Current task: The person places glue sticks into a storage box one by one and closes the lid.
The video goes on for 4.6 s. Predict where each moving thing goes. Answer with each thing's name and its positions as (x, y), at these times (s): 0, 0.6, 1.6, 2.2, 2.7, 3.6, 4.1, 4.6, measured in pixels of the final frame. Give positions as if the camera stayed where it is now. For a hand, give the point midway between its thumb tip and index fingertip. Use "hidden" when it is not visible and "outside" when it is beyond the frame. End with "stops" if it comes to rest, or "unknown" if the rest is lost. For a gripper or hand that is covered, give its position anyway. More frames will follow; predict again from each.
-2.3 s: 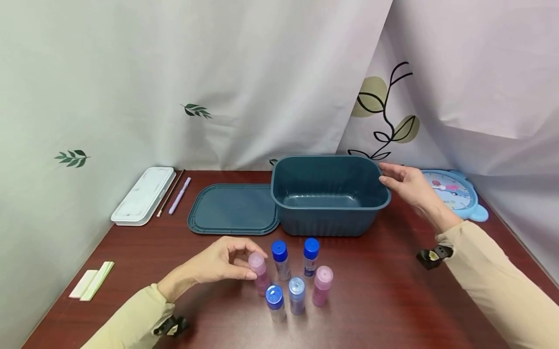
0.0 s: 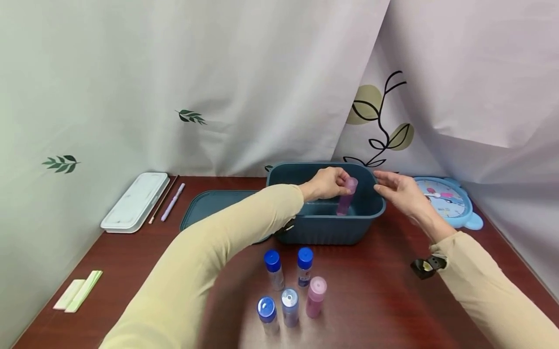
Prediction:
clear glue stick with blue cap: (268, 315) (268, 315) (269, 314) (258, 272) (314, 181) (351, 207) stops
left hand: (348, 188) (321, 194) (266, 313) (255, 250) (311, 149) (356, 201) (352, 196) (289, 234)

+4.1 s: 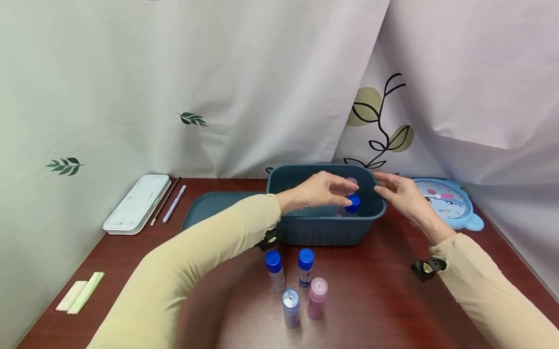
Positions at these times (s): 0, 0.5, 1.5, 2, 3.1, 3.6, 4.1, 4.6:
clear glue stick with blue cap: (276, 270) (276, 270) (272, 246) (305, 180) (327, 197) stops
left hand: (353, 197) (290, 235) (272, 231) (302, 158) (331, 187) (325, 180) (292, 229) (287, 297)

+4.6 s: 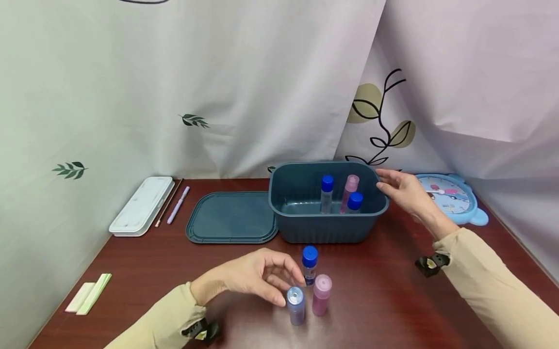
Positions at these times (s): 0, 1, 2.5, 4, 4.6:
light blue glue stick: (296, 305) (284, 200) (331, 203) stops
labeled glue stick with blue cap: (310, 266) (310, 266) (310, 266) (308, 266) (290, 178)
left hand: (290, 294) (279, 180) (332, 203) (309, 265) (288, 163)

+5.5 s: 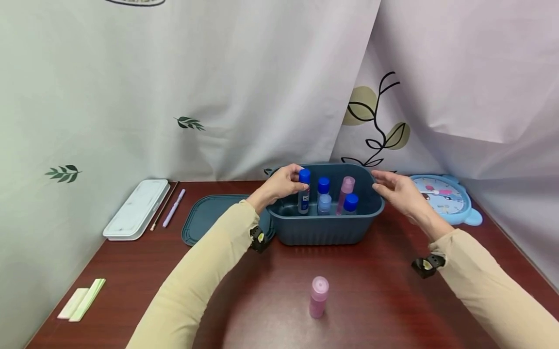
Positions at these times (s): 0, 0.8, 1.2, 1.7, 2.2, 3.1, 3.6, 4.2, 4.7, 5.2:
pink glue stick: (319, 297) (319, 297) (319, 297) (319, 297) (316, 293) (296, 191) (301, 202) (301, 206) (301, 204) (297, 204)
left hand: (304, 181) (302, 182) (298, 183) (322, 300) (322, 290) (294, 177) (303, 197) (303, 208) (303, 202) (261, 184)

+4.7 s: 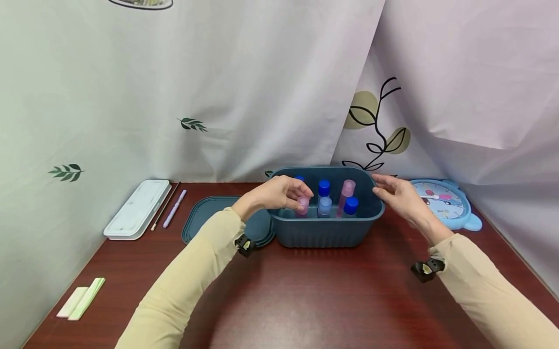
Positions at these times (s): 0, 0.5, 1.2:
left hand: (304, 204) (262, 186) (176, 213)

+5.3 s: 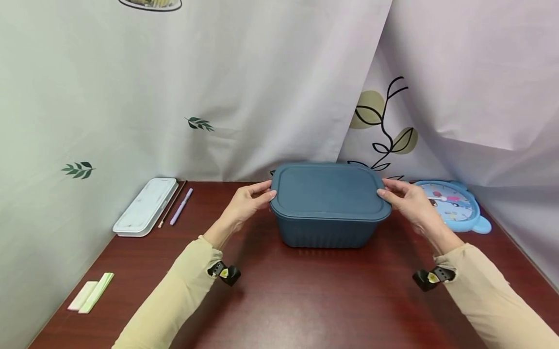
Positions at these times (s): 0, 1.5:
dark teal box lid: (329, 191) (325, 202)
dark teal storage box: (328, 211) (325, 223)
left hand: (269, 188) (264, 199)
right hand: (380, 185) (380, 196)

